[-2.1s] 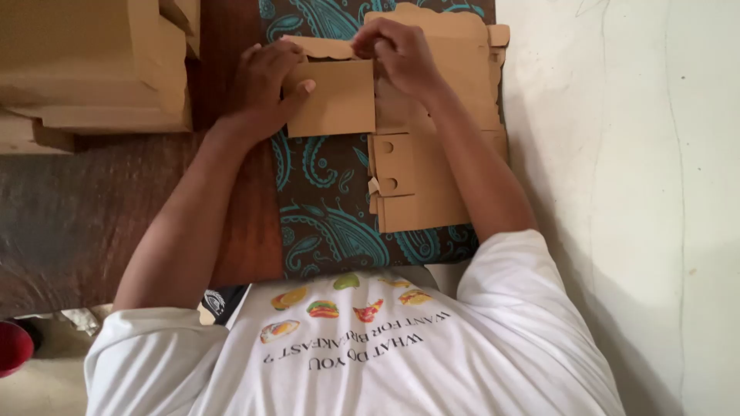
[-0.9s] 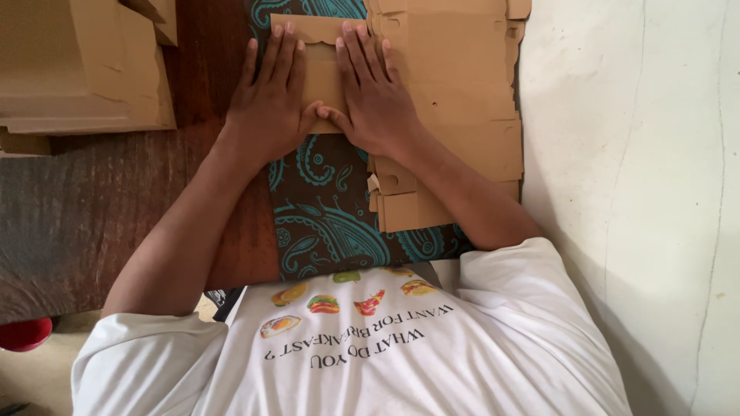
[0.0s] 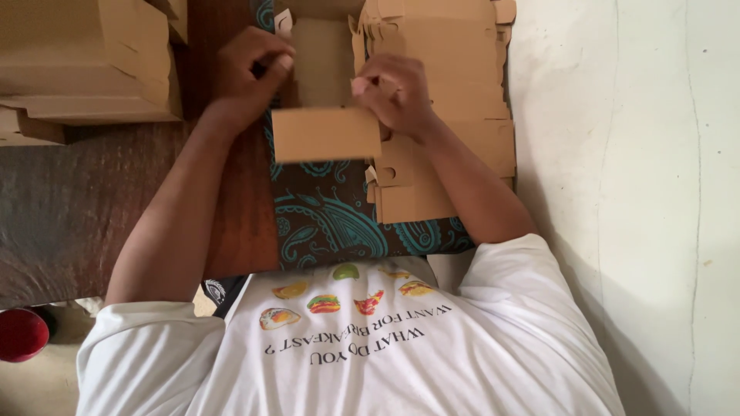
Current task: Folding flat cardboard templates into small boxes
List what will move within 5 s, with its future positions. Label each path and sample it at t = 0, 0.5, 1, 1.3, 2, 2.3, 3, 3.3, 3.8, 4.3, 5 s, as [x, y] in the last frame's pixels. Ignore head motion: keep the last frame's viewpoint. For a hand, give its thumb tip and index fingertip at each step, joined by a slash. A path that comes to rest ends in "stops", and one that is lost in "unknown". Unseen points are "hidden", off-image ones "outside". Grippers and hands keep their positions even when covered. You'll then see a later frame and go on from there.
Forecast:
brown cardboard box template: [324, 83] [325, 113] [326, 110] [327, 109] [324, 103] [325, 99] [325, 106] [324, 101] [326, 82] [322, 68] [322, 64]
left hand: [286, 56]/[292, 53] [301, 78]/[296, 71] [303, 77]/[297, 71] [305, 75]/[299, 66] [303, 75]/[297, 69] [304, 77]/[298, 67] [302, 74]/[295, 71] [301, 76]/[298, 62] stops
right hand: [362, 80]/[358, 93] [354, 225]/[330, 179] [308, 195]/[296, 183] [317, 196]/[325, 187] [314, 184]/[312, 165] [317, 175]/[313, 156] [316, 168]/[293, 169] [323, 156]/[275, 159] [345, 130]/[288, 116] [345, 121]/[286, 116] [344, 128]/[295, 99]

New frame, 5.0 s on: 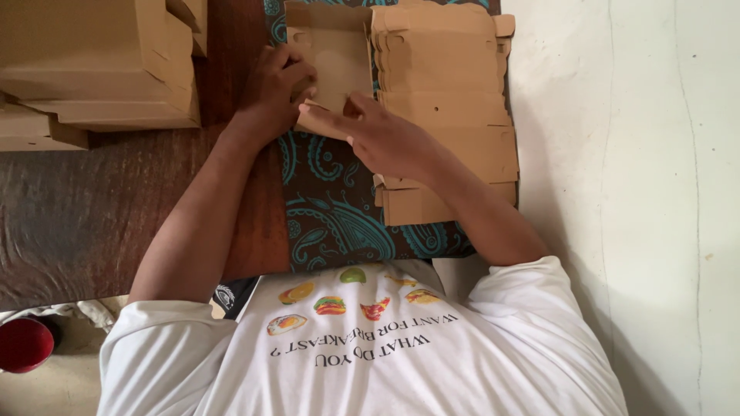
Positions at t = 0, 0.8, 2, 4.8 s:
brown cardboard box template: [333, 76] [330, 69] [329, 75] [337, 91]
left hand: [309, 85]/[311, 76] [299, 78]/[311, 81] [282, 54]/[294, 57] [310, 94]/[323, 80]
right hand: [354, 136]/[309, 108] [351, 122]/[295, 87] [338, 101]/[332, 68] [307, 59]/[345, 76]

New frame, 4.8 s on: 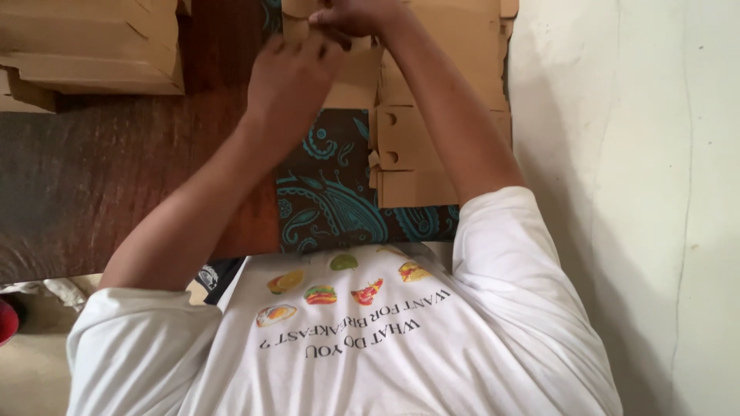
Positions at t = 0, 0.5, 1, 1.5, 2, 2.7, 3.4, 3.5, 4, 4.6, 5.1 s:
brown cardboard box template: [341, 58] [328, 86] [340, 95] [331, 111] [337, 114] [339, 95] [345, 103] [345, 103] [338, 56] [337, 50] [335, 56]
left hand: [315, 58]/[330, 43] [324, 148]/[336, 124] [334, 163]/[353, 109] [336, 187]/[347, 159] [333, 181]/[333, 163] [314, 168]/[315, 149] [323, 131]/[299, 152] [338, 63]/[336, 55] outside outside outside

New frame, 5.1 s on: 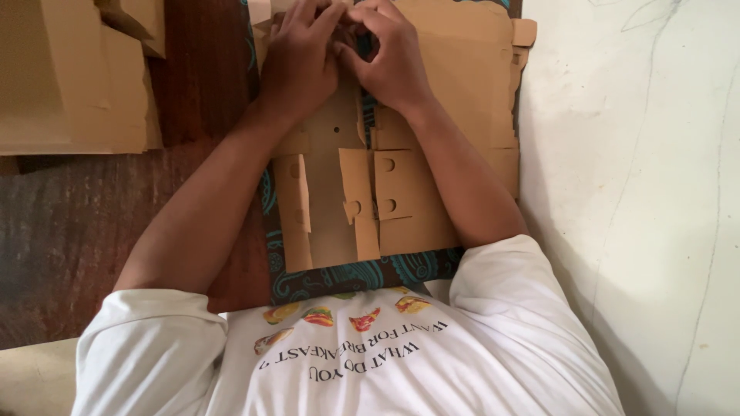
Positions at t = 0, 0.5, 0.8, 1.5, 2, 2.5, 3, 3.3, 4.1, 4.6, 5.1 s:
left hand: [324, 44]/[346, 10] [352, 49]/[361, 34] [354, 52]/[359, 34] [364, 59]/[371, 47] [365, 61]/[373, 46] [353, 53]/[363, 43] [270, 15]/[239, 8] [246, 22]/[248, 24] [282, 49]/[259, 76] [271, 58]/[250, 73] [247, 35]/[233, 49]
right hand: [337, 44]/[342, 16] [376, 30]/[369, 21] [374, 34]/[374, 28] [378, 24]/[384, 39] [377, 24]/[378, 25] [368, 27]/[371, 32] [337, 37]/[332, 27] [290, 46]/[285, 16] [293, 37]/[251, 27] unknown

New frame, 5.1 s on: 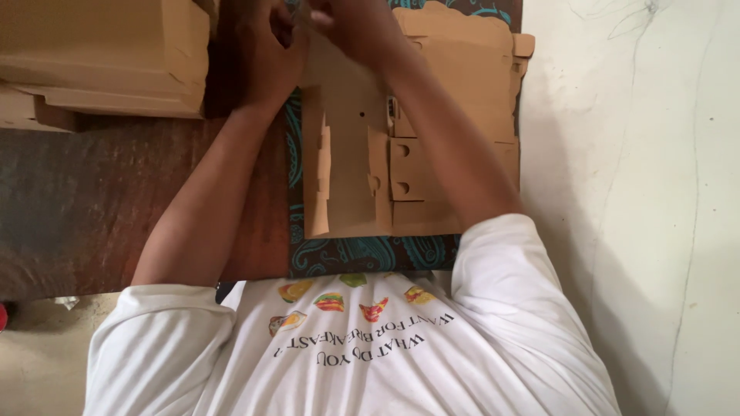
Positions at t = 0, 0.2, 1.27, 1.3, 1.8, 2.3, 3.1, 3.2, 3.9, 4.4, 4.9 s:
brown cardboard box template: [345, 120] [343, 134] [347, 136] [347, 137] [348, 139] [348, 133] [350, 130] [351, 125] [356, 117] stops
left hand: [294, 23]/[282, 33] [296, 19]/[289, 18] [295, 24]/[301, 24] [297, 25]/[303, 24] [307, 34]/[303, 27] [303, 34]/[300, 59] [363, 70]/[358, 82] [366, 62]/[356, 74] [389, 109]/[385, 110] stops
right hand: [317, 13]/[326, 24] [321, 31]/[322, 34] [313, 43]/[313, 21] [313, 44]/[314, 22] [315, 46]/[304, 34] [414, 72]/[415, 79] [385, 132]/[397, 119] [400, 125]/[402, 102] [399, 100]/[407, 86] [402, 102]/[406, 93] [401, 99]/[408, 93]

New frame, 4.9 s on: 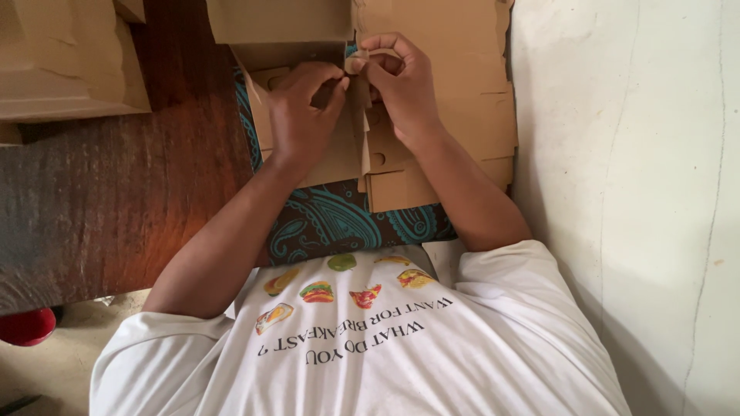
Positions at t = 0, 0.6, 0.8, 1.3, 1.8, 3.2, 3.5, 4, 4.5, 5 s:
brown cardboard box template: [308, 90] [309, 91] [308, 91] [308, 92] [300, 104] [291, 86] [301, 94] [294, 85] [298, 88] [299, 89]
left hand: [344, 80]/[342, 73] [350, 83]/[346, 71] [348, 82]/[346, 71] [344, 82]/[345, 70] [248, 75]/[219, 89] [227, 88]/[216, 112] [228, 83]/[233, 97] [240, 75]/[230, 95] [226, 63]/[228, 72] [237, 62]/[241, 68]
right hand: [354, 60]/[362, 52] [358, 62]/[361, 54] [356, 60]/[360, 56] [350, 61]/[354, 61] [357, 64]/[349, 68] [268, 23]/[276, 40] [267, 81]/[262, 79] [251, 79]/[245, 66] [251, 87]/[240, 60] [248, 92]/[236, 62]

